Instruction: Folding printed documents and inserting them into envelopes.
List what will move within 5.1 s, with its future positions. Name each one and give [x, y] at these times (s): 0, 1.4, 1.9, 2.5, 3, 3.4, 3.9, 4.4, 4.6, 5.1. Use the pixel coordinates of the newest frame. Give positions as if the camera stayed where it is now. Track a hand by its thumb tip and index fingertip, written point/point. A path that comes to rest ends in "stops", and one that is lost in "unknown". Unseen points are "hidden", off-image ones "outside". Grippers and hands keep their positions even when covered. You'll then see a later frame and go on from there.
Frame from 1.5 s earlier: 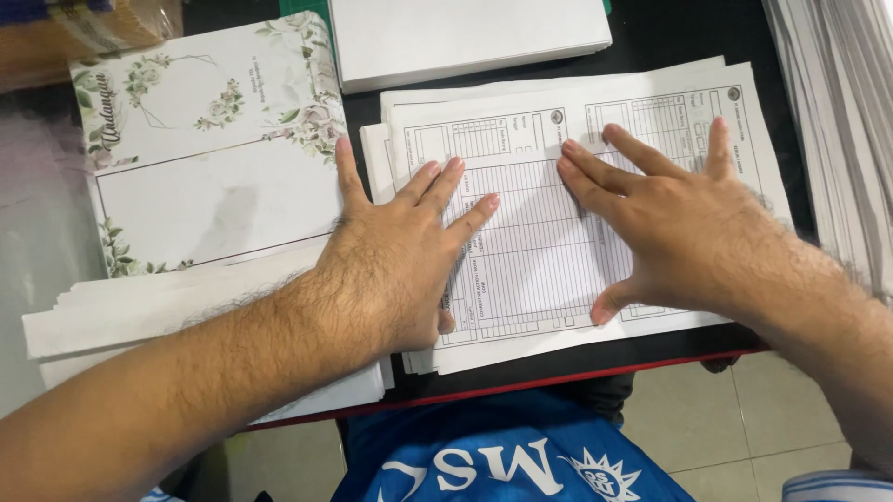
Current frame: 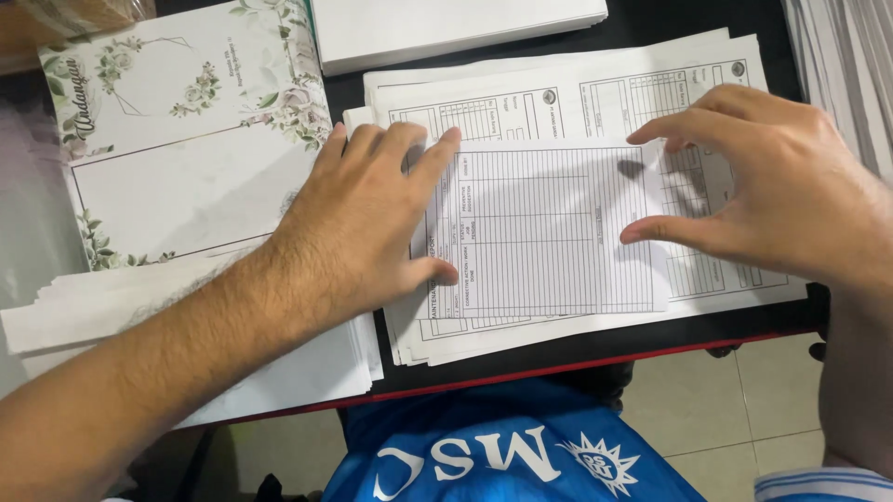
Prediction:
white printed form sheet: [548, 230] [539, 187] [532, 184] [528, 186] [530, 186] [529, 185] [529, 186] [533, 187] stops
left hand: [457, 282]/[451, 129] [490, 261]/[518, 224] [488, 239]/[517, 233] [463, 253]/[541, 234] [483, 254]/[544, 231] [478, 256]/[542, 233] [475, 259]/[540, 235] [433, 251]/[520, 224] [400, 237]/[487, 221] [439, 242]/[464, 228]
right hand: [634, 252]/[636, 139] [659, 252]/[641, 211] [640, 249]/[631, 218] [641, 255]/[629, 213] [645, 252]/[629, 217] [644, 258]/[629, 219] [643, 260]/[629, 221] [643, 262]/[618, 232] [644, 263]/[613, 234] [640, 261]/[609, 232]

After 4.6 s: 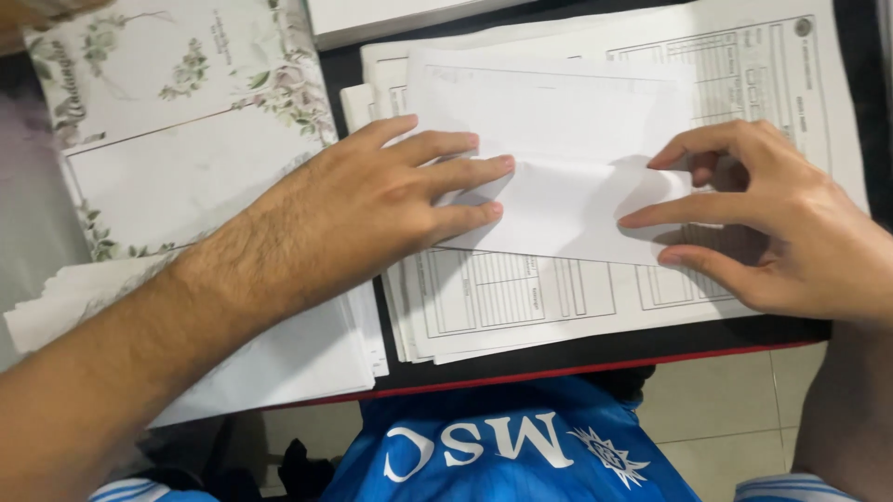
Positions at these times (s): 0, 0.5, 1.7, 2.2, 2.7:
left hand: [397, 228]/[490, 212] [439, 234]/[466, 218] [450, 243]/[426, 241] [456, 248]/[400, 247] [428, 251]/[447, 251]
right hand: [667, 259]/[633, 225] [663, 256]/[628, 223] [652, 220]/[486, 194] [640, 239]/[466, 200] [674, 257]/[551, 173]

